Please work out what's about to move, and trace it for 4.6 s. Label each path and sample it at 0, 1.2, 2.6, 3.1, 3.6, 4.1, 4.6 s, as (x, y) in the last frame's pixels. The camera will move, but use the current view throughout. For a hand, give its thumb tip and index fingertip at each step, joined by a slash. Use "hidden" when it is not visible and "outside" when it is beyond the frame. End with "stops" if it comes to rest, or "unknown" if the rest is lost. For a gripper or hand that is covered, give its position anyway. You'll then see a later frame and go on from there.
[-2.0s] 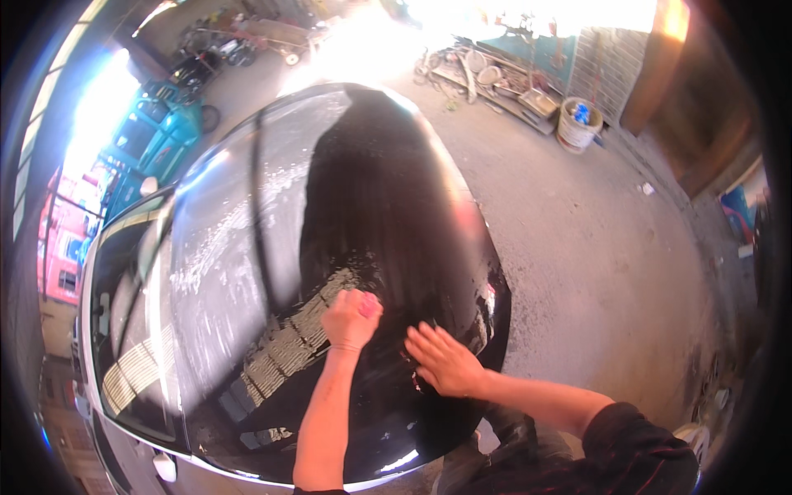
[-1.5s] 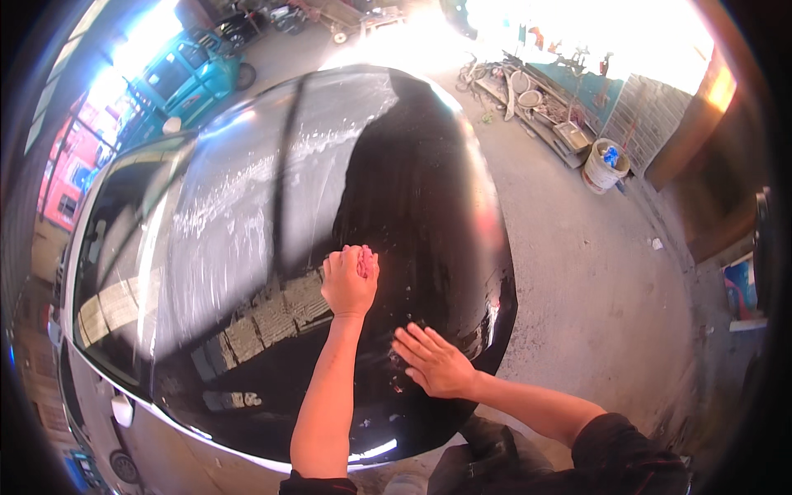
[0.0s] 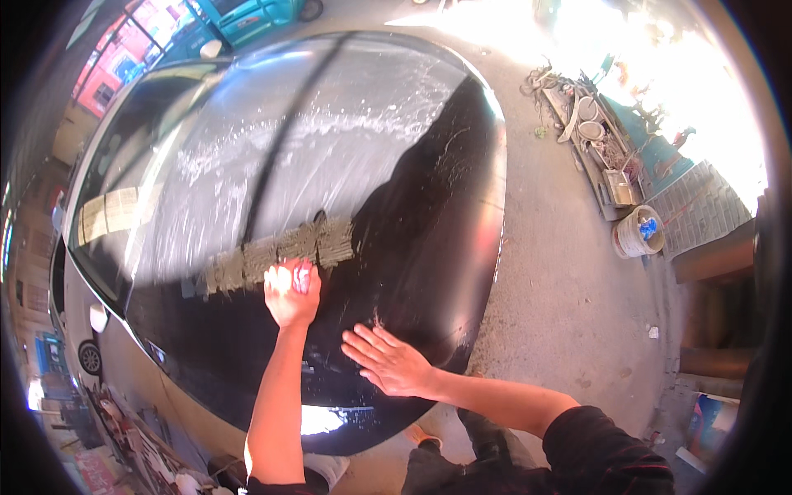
pink cloth: (299, 276) (304, 276) (295, 283) (300, 275) (311, 269) (371, 256) (349, 258)
left hand: (313, 270)/(299, 261) (318, 268)/(301, 259) (308, 275)/(295, 266) (313, 266)/(298, 257) (324, 266)/(310, 250) (379, 251)/(366, 254) (363, 248)/(350, 254)
right hand: (362, 376)/(345, 348) (419, 238)/(416, 206) (412, 343)/(403, 310) (364, 396)/(352, 364) (390, 341)/(394, 307) (417, 290)/(431, 259) (438, 256)/(451, 226)

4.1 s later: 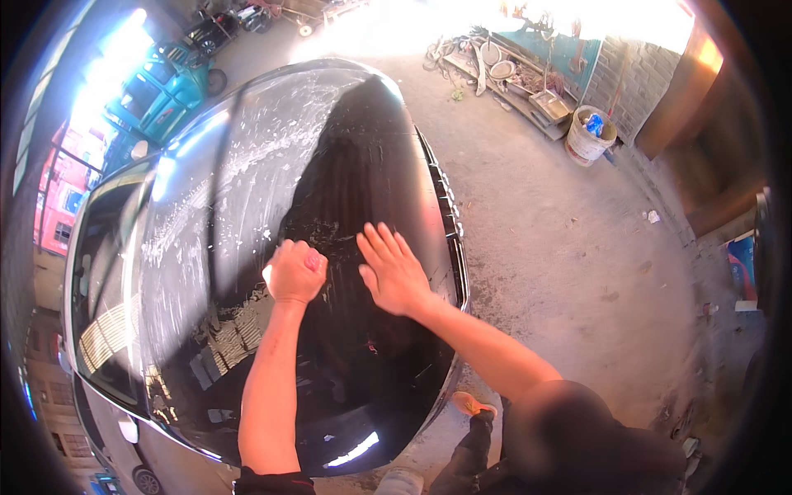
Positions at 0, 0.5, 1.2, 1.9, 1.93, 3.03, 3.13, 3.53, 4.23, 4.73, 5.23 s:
pink cloth: (312, 260) (292, 269) (279, 278) (285, 273) (282, 276) (300, 227) (305, 224) (302, 227) stops
left hand: (317, 253)/(306, 260) (300, 255)/(292, 266) (285, 265)/(277, 271) (293, 262)/(285, 265) (291, 264)/(283, 268) (311, 216)/(300, 221) stops
right hand: (364, 270)/(363, 236) (369, 231)/(369, 200) (368, 358)/(352, 327) (384, 236)/(385, 203) (386, 264)/(385, 230) (379, 262)/(366, 234) (392, 288)/(374, 260) (363, 245)/(347, 220) (353, 230)/(335, 209) (338, 222)/(321, 200) (371, 200)/(361, 179)

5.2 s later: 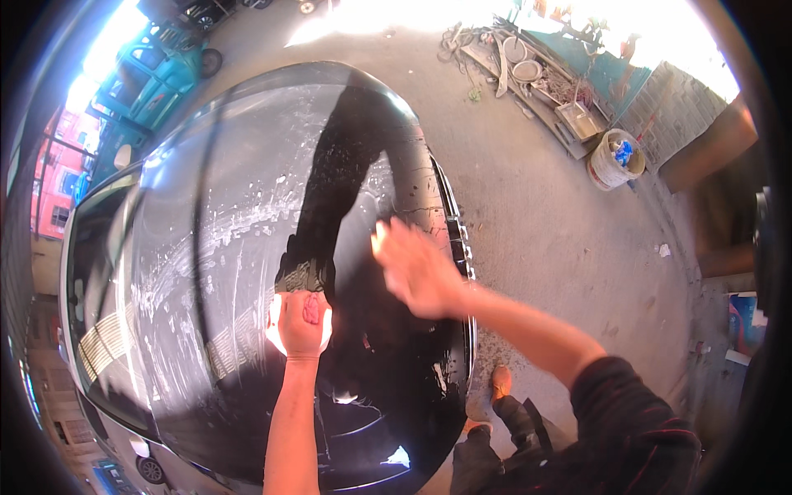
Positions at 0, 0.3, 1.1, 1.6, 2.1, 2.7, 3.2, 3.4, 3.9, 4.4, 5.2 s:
pink cloth: (312, 309) (310, 310) (316, 301) (318, 301) (312, 303) (304, 311) (307, 311) (307, 312) (300, 301) (295, 283) (290, 279)
left hand: (325, 294)/(315, 298) (317, 297)/(307, 299) (324, 290)/(315, 294) (324, 288)/(314, 291) (321, 290)/(312, 294) (316, 295)/(308, 299) (317, 296)/(309, 299) (314, 295)/(307, 299) (313, 287)/(305, 290) (308, 270)/(298, 274) (304, 269)/(294, 272)
right hand: (398, 282)/(386, 250) (406, 341)/(393, 307) (405, 228)/(401, 194) (415, 215)/(416, 181) (418, 216)/(426, 182) (406, 270)/(426, 227) (381, 273)/(390, 225) (394, 321)/(389, 274) (409, 334)/(423, 285) (418, 425)/(444, 387) (414, 388)/(450, 349)

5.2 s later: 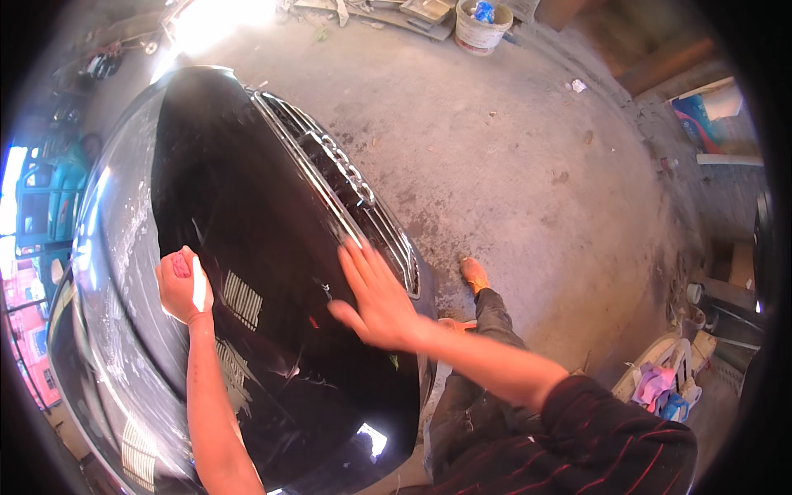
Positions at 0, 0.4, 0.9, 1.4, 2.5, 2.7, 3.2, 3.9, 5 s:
pink cloth: (181, 264) (185, 258) (189, 257) (193, 259) (189, 259) (191, 253) (185, 264) (201, 268) (178, 181)
left hand: (187, 247)/(182, 256) (190, 241)/(185, 250) (192, 243)/(187, 253) (196, 245)/(190, 257) (195, 245)/(190, 256) (195, 236)/(190, 246) (193, 245)/(188, 254) (204, 252)/(197, 260) (178, 177)/(175, 182)
right hand: (335, 306)/(349, 247) (298, 265)/(315, 204) (282, 269)/(285, 211) (280, 243)/(281, 190) (291, 265)/(283, 213) (313, 260)/(302, 208) (377, 344)/(355, 300) (251, 144)/(250, 117) (237, 151)/(228, 136)

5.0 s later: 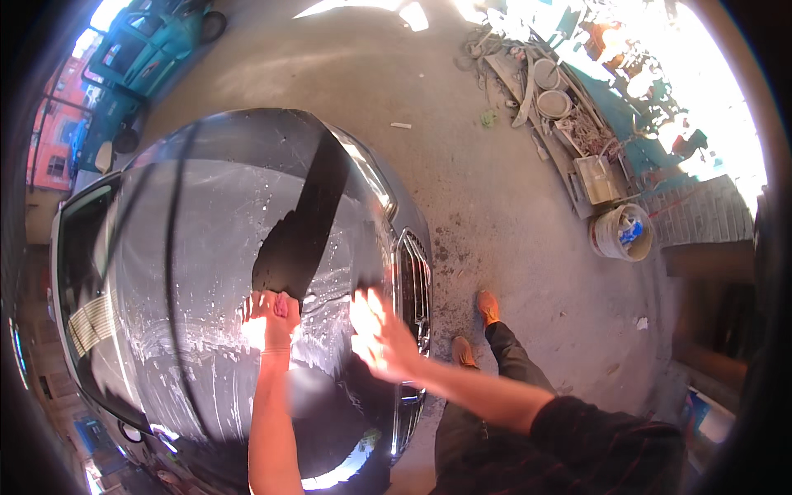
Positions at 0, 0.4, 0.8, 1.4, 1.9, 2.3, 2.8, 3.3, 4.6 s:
pink cloth: (281, 304) (282, 311) (284, 306) (276, 304) (288, 297) (289, 298) (293, 294) (304, 284) (292, 279)
left hand: (282, 295)/(278, 305) (284, 297)/(280, 308) (287, 292)/(286, 304) (284, 288)/(283, 299) (294, 283)/(289, 293) (292, 287)/(288, 294) (294, 284)/(292, 293) (303, 279)/(292, 284) (289, 286)/(280, 289)
right hand: (353, 334)/(351, 302) (362, 258)/(375, 225) (374, 239)/(399, 212) (366, 266)/(392, 237) (362, 216)/(387, 190) (350, 227)/(373, 191) (356, 243)/(363, 207) (344, 251)/(336, 220) (328, 346)/(308, 327)

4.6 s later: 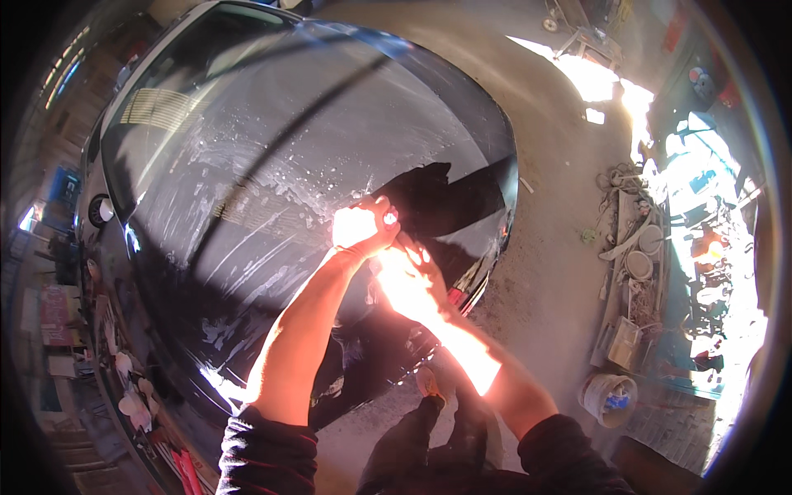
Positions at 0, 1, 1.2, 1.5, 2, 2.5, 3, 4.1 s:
pink cloth: (390, 217) (290, 227) (284, 232) (284, 224) (273, 230) (273, 228) (273, 230) (260, 243)
left hand: (383, 219)/(373, 216) (296, 221)/(281, 224) (288, 224)/(274, 229) (281, 223)/(269, 229) (270, 230)/(260, 238) (273, 223)/(262, 232) (272, 228)/(261, 235) (261, 237)/(254, 242)
right hand: (376, 287)/(375, 260) (350, 236)/(342, 206) (371, 299)/(357, 270) (320, 214)/(305, 192) (299, 204)/(285, 189) (306, 189)/(293, 172) (340, 195)/(330, 170) (376, 276)/(365, 250)

